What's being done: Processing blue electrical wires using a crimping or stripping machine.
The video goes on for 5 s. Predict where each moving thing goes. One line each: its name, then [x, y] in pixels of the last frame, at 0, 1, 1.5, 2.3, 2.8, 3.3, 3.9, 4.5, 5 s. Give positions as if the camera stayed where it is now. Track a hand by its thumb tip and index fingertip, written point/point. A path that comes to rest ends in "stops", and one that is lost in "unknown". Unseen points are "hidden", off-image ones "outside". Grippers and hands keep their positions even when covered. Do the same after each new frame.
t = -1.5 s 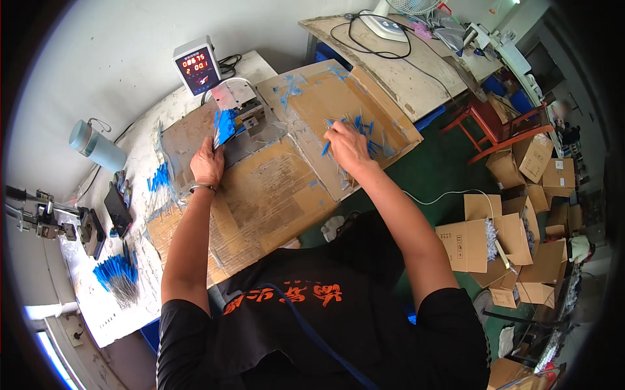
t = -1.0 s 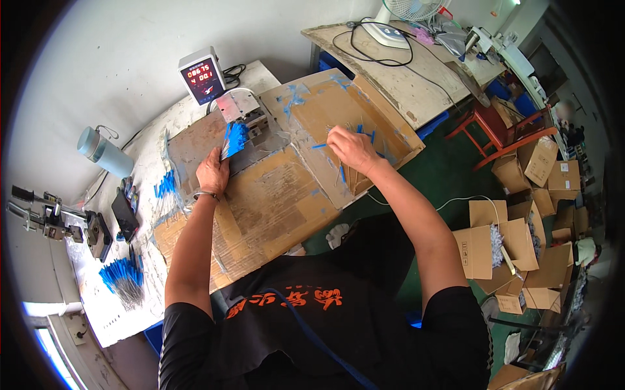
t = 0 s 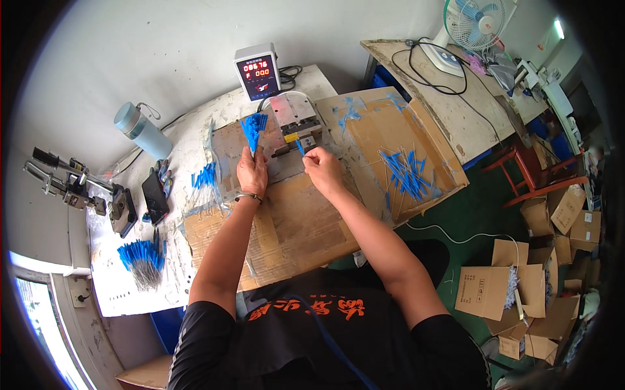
bundle of blue-tipped wires: [254, 132] [265, 136] [280, 143] [274, 140] [262, 134] [250, 132] [254, 133] [261, 135] [278, 140]
single blue-tipped wire: hidden hidden hidden [390, 155] [333, 167] [306, 163] [302, 156] [297, 149] hidden
left hand: [259, 147]/[259, 156] [266, 152]/[261, 158] [273, 158]/[268, 154] [270, 155]/[265, 155] [265, 149]/[261, 155] [257, 146]/[257, 152] [260, 148]/[258, 155] [264, 152]/[260, 156] [270, 157]/[265, 154]
right hand: [304, 158]/[307, 158] [304, 156]/[307, 157] [394, 166]/[396, 162] [380, 151]/[381, 150] [346, 172]/[352, 167] [311, 170]/[314, 170] unknown

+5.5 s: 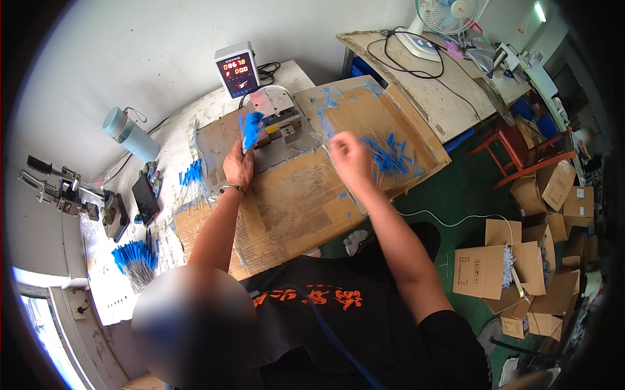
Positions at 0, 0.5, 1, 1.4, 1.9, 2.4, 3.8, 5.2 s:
bundle of blue-tipped wires: [249, 132] [237, 129] [242, 130] [252, 134] [264, 139] [265, 139] [232, 130] [262, 138]
single blue-tipped wire: [330, 139] [283, 145] [284, 143] [278, 140] hidden hidden hidden hidden
single blue-tipped wire: hidden hidden hidden hidden [388, 140] [386, 136] [285, 145] hidden
right hand: [335, 144]/[337, 143] [286, 149]/[290, 149] [286, 148]/[290, 149] [302, 149]/[303, 149] [398, 143]/[399, 143] [393, 139]/[395, 139] [287, 151]/[291, 152] [375, 138]/[376, 139]

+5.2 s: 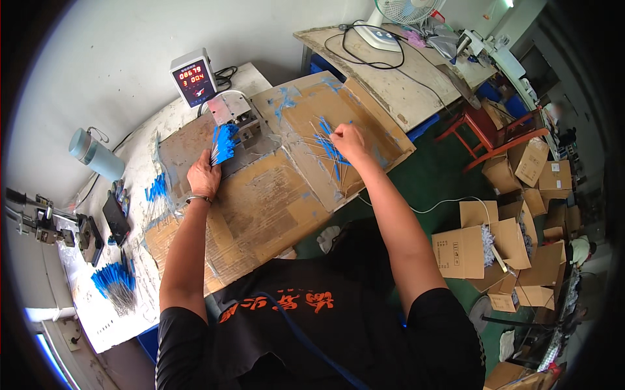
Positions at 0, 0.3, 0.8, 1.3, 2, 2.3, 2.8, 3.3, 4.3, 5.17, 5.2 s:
bundle of blue-tipped wires: [223, 145] [226, 147] [195, 138] [192, 139] [192, 140] [195, 139] [214, 142] [224, 146] [190, 139] [213, 141] [215, 142]
single blue-tipped wire: hidden hidden [262, 159] [264, 169] [244, 147] [244, 146] [237, 145] hidden hidden hidden hidden
single blue-tipped wire: hidden hidden hidden hidden hidden hidden hidden [318, 143] [247, 150] [238, 144] [238, 144]
left hand: [215, 161]/[212, 157] [216, 162]/[214, 157] [205, 150]/[205, 155] [203, 150]/[205, 154] [202, 150]/[204, 154] [205, 151]/[206, 157] [213, 158]/[208, 158] [217, 161]/[214, 157] [202, 149]/[204, 154] [215, 158]/[208, 156] [215, 160]/[208, 157]
right hand: [336, 133]/[337, 134] [343, 136]/[342, 136] [268, 167]/[262, 160] [266, 165]/[263, 163] [244, 150]/[248, 155] [243, 150]/[246, 155] [304, 140]/[303, 141] [322, 134]/[321, 134] [252, 163]/[253, 165] [294, 147]/[293, 147] [303, 145]/[302, 146]

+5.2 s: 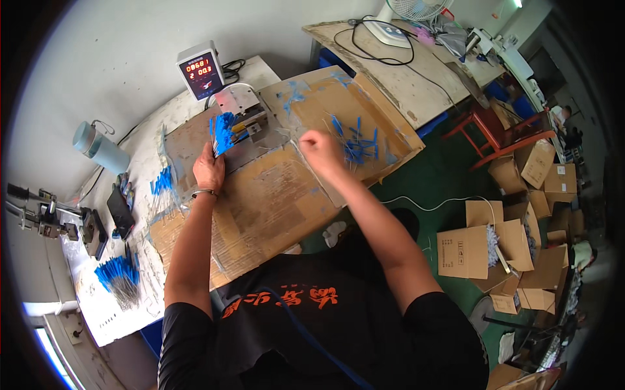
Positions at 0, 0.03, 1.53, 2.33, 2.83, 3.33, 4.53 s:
bundle of blue-tipped wires: [221, 135] [223, 135] [208, 139] [194, 133] [196, 133] [201, 141] [221, 135]
single blue-tipped wire: hidden hidden hidden [254, 158] [254, 144] [248, 141] hidden
left hand: [222, 152]/[215, 150] [222, 153]/[215, 150] [209, 153]/[205, 144] [207, 144]/[207, 148] [207, 142]/[207, 149] [208, 158]/[204, 159] [216, 149]/[215, 142]
right hand: [303, 141]/[302, 142] [311, 139]/[311, 140] [345, 128]/[347, 127] [279, 176]/[282, 175] [270, 168]/[271, 169] [264, 170]/[263, 172] [262, 167]/[263, 170]

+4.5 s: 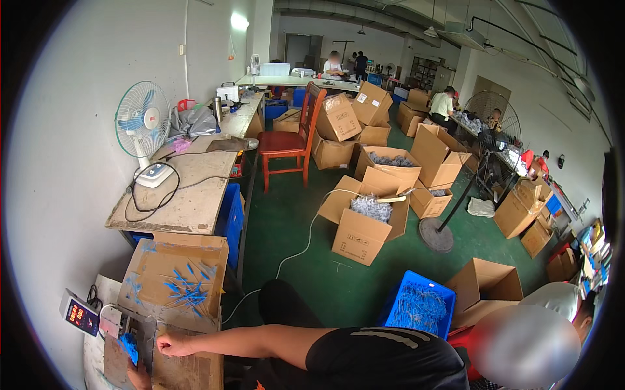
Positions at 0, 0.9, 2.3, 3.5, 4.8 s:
bundle of blue-tipped wires: [130, 350] [206, 356] [202, 374] [202, 389] [201, 389]
left hand: [137, 362]/[133, 358] [227, 365]/[233, 357] [218, 376]/[221, 366] [213, 385]/[208, 377] [214, 386]/[211, 379]
right hand: [163, 351]/[165, 352] [211, 364]/[210, 367] [208, 378]/[205, 380] [205, 374]/[204, 380] [203, 387]/[206, 389]

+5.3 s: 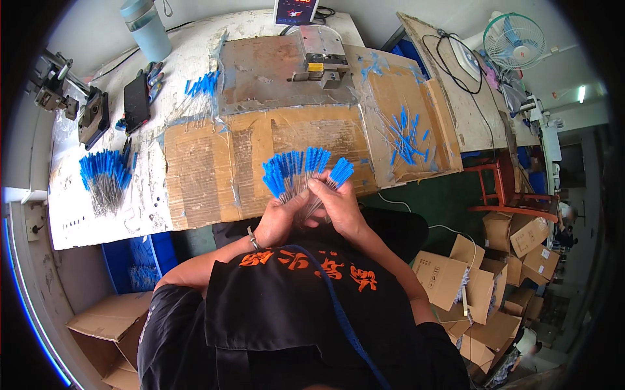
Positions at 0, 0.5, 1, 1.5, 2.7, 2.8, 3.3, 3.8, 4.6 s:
bundle of blue-tipped wires: [303, 178] [297, 177] [286, 175] [272, 171] [273, 186] [273, 187] [277, 189] [274, 195] [275, 189]
left hand: [305, 191]/[316, 185] [305, 191]/[308, 179] [293, 187]/[296, 176] [279, 183]/[283, 174] [273, 196]/[284, 188] [273, 197]/[284, 189] [275, 198]/[290, 193] [280, 210]/[293, 204] [273, 200]/[286, 195]
right hand: [313, 180]/[312, 183] [307, 175]/[301, 175] [304, 167]/[287, 168] [288, 164]/[270, 166] [282, 182]/[269, 184] [281, 184]/[270, 186] [281, 187]/[274, 189] [276, 200]/[272, 201] [282, 184]/[278, 184]

